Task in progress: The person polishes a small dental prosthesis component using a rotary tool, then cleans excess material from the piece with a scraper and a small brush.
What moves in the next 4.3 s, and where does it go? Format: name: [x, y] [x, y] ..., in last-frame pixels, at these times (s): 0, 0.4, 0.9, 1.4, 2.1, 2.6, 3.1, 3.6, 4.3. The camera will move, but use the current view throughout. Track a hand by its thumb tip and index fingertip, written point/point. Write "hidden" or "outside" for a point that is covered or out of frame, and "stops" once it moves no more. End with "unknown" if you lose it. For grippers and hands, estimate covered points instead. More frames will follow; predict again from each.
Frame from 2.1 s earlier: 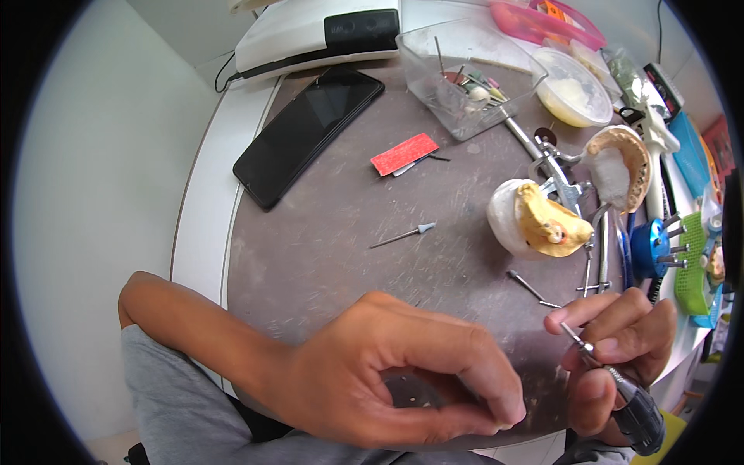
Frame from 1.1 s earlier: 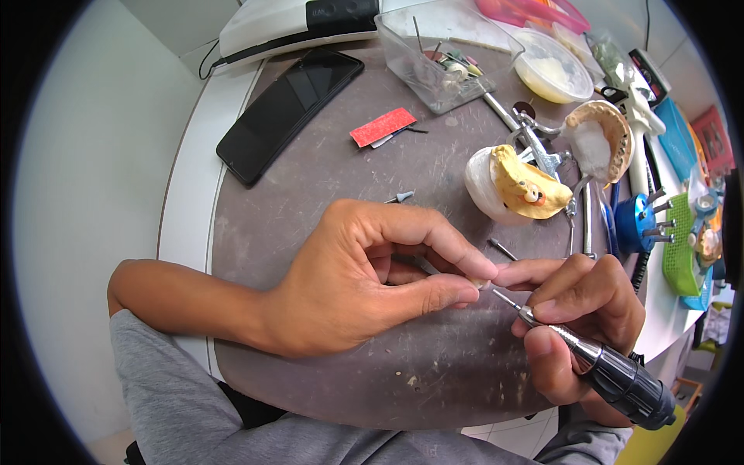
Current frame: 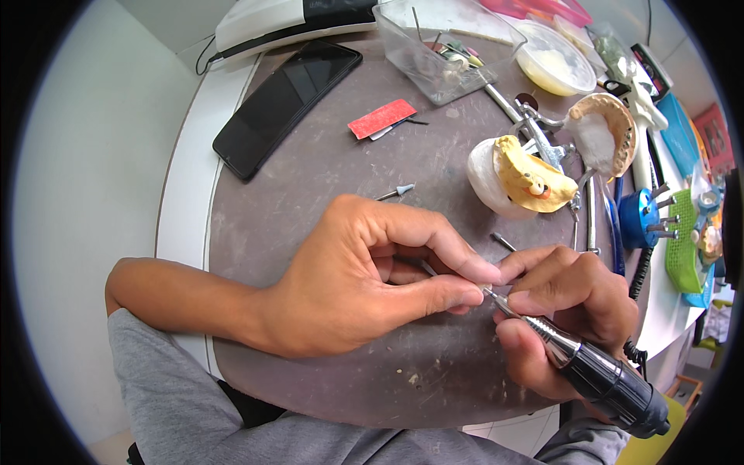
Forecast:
black and silver rotary handpiece: [585, 363] [581, 366] [576, 368] [580, 366] [604, 376] [629, 346] [622, 355] [614, 362] [605, 366]
small white dental crown: [486, 287] [487, 285] [485, 285] [485, 278] [484, 268] [486, 265] [488, 262] [480, 268] [481, 277]
right hand: [497, 337]/[527, 309] [496, 336]/[525, 308] [493, 335]/[523, 306] [495, 334]/[524, 306] [529, 350]/[563, 309] [563, 317]/[598, 277] [542, 326]/[583, 288] [539, 348]/[572, 300] [518, 344]/[547, 307]

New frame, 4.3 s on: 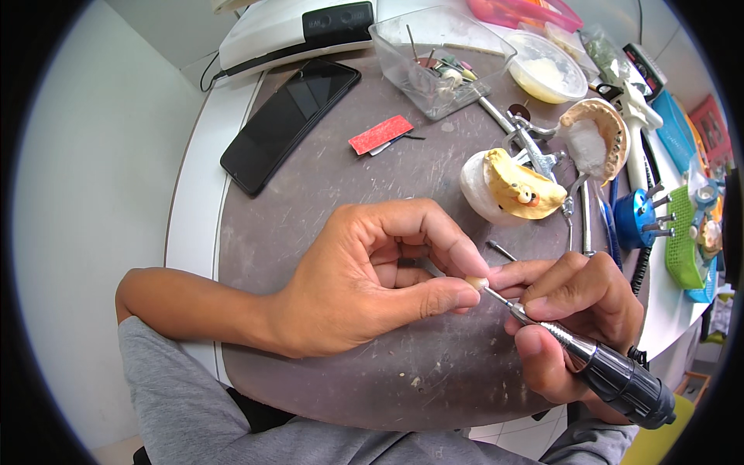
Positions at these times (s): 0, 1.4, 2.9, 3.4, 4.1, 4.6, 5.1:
black and silver rotary handpiece: [599, 364] [583, 367] [588, 368] [578, 373] [569, 374] stops
left hand: [461, 301]/[468, 270] [463, 307]/[474, 280] [464, 295]/[473, 277] [460, 295]/[468, 275] [459, 293]/[464, 274] [454, 291]/[461, 272] [454, 286]/[461, 270]
right hand: [512, 345]/[540, 309] [491, 340]/[516, 310] [497, 357]/[535, 316] [495, 345]/[523, 313] [491, 344]/[520, 314] [486, 333]/[514, 312] [491, 336]/[515, 313]

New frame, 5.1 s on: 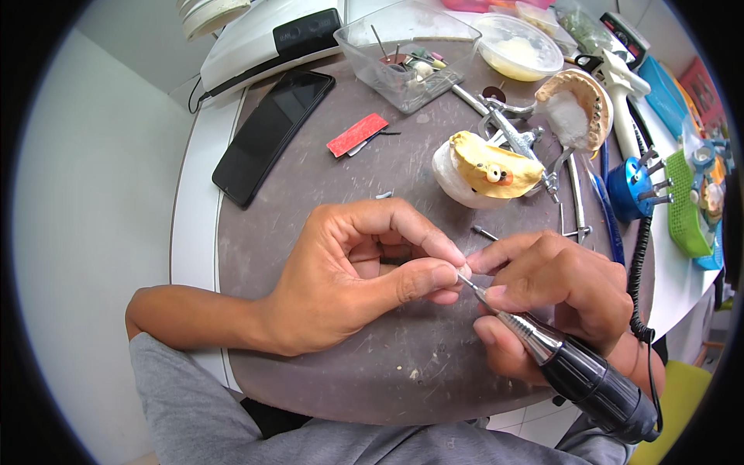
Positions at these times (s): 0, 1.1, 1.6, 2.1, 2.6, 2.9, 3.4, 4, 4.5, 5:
black and silver rotary handpiece: [564, 362] [573, 355] [575, 351] [576, 348] [588, 339] [587, 337] [590, 333] [603, 332] [588, 344] [580, 347]
left hand: [439, 274]/[444, 257] [446, 277]/[455, 262] [444, 283]/[456, 267] [445, 286]/[456, 267] [443, 286]/[456, 269] [446, 283]/[457, 271] [446, 283]/[456, 271] [445, 276]/[452, 257] [443, 275]/[448, 250] [445, 288]/[450, 268]
right hand: [481, 322]/[501, 296] [482, 325]/[508, 294] [483, 319]/[506, 290] [479, 322]/[509, 290] [486, 321]/[514, 294] [489, 318]/[514, 292] [493, 315]/[513, 290] [515, 311]/[532, 280] [498, 323]/[519, 293] [482, 323]/[506, 292]

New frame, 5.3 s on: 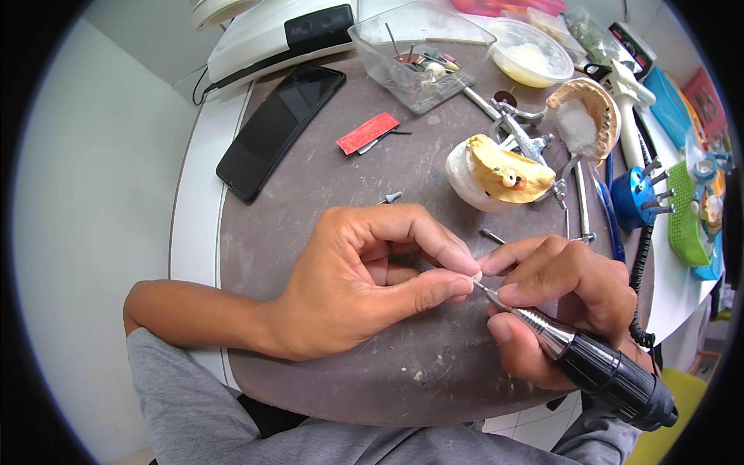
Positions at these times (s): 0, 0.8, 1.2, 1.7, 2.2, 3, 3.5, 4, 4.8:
black and silver rotary handpiece: [581, 355] [716, 306] [664, 270] [646, 255] [653, 251] stops
small white dental crown: [475, 277] hidden hidden hidden [484, 293] [660, 158] [530, 186] [520, 182] [512, 181]
left hand: [453, 293]/[457, 271] [457, 279]/[471, 272] [464, 303]/[461, 290] outside [468, 295]/[473, 276] [470, 257]/[487, 169] [478, 212]/[508, 89] [483, 206]/[511, 96] [512, 215]/[520, 161]
right hand: [488, 322]/[510, 297] [702, 285]/[685, 309] [655, 286]/[660, 268] [639, 248]/[662, 216] [676, 261]/[681, 255] [674, 165]/[665, 122] [534, 199]/[541, 170] [528, 201]/[528, 169] [564, 256]/[573, 246]

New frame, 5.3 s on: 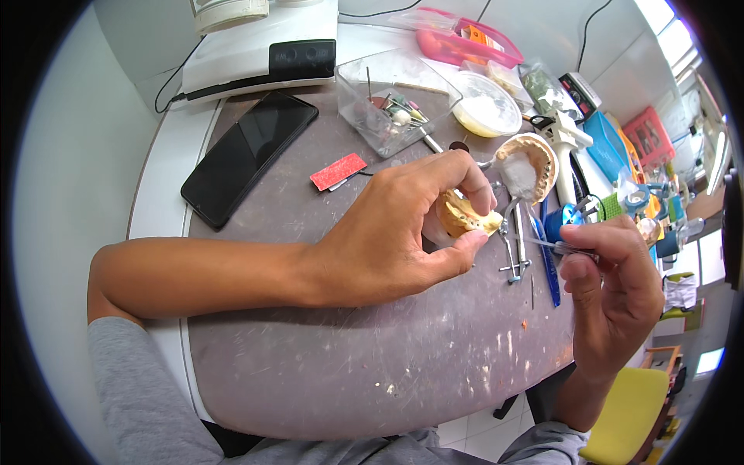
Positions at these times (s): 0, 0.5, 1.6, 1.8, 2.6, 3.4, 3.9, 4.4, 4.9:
small white dental crown: [479, 226] [476, 226] [487, 228] [484, 226] [487, 230] [484, 228] [486, 232] [480, 230] [476, 256]
small metal screwdriver: [560, 246] [521, 231] [519, 237] [492, 226] [514, 232] [514, 225] [504, 231] [505, 256] [505, 281]
yellow dental cast on metal articulator: [467, 215] [465, 216] [469, 217] [468, 217] [469, 217] [467, 215] [467, 218] [466, 215] [466, 243]
left hand: [469, 243]/[474, 213] [466, 243]/[473, 218] [483, 240]/[474, 215] [484, 239]/[475, 212] [482, 239]/[470, 218] [479, 236]/[468, 214] [480, 239]/[469, 217] [474, 243]/[472, 221] [467, 262]/[463, 249]
right hand: [565, 253]/[570, 243] [529, 239]/[542, 226] [509, 244]/[526, 233] [511, 246]/[515, 227] [492, 243]/[522, 232] [491, 230]/[536, 235] [504, 241]/[538, 241] [481, 255]/[545, 234] [469, 289]/[542, 289]

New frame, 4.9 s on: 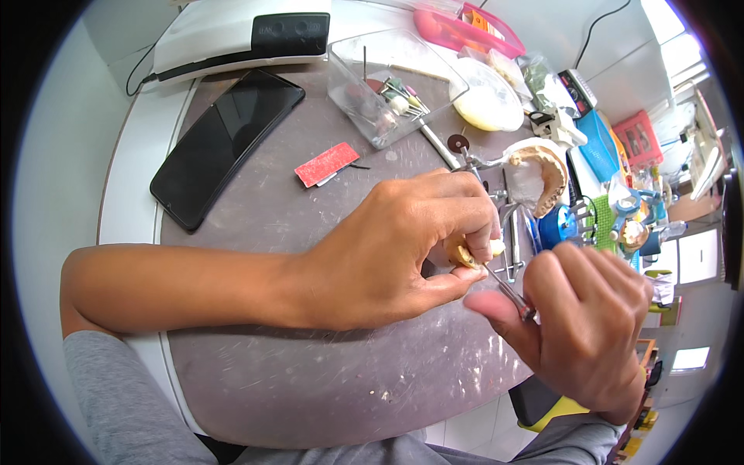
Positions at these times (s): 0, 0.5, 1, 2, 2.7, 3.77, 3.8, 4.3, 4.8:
small white dental crown: [480, 264] [480, 270] [479, 269] [481, 269] [477, 268] [463, 263] [462, 264] [471, 265] [473, 265]
small metal screwdriver: [514, 296] [506, 305] [503, 312] [506, 311] [499, 311] [533, 310] [529, 312] [496, 300] [493, 291]
left hand: [469, 269]/[467, 257] [468, 274]/[469, 263] [467, 274]/[469, 262] [468, 275]/[466, 260] [462, 271]/[463, 261] [450, 270]/[462, 257] [449, 269]/[462, 256] [457, 276]/[470, 263] [463, 274]/[467, 258]
right hand: [474, 302]/[550, 306] [478, 323]/[535, 315] [480, 319]/[520, 305] [460, 341]/[526, 295] [488, 322]/[525, 311] [529, 324]/[556, 313] [526, 325]/[553, 316] [496, 312]/[520, 302] [493, 310]/[508, 303]

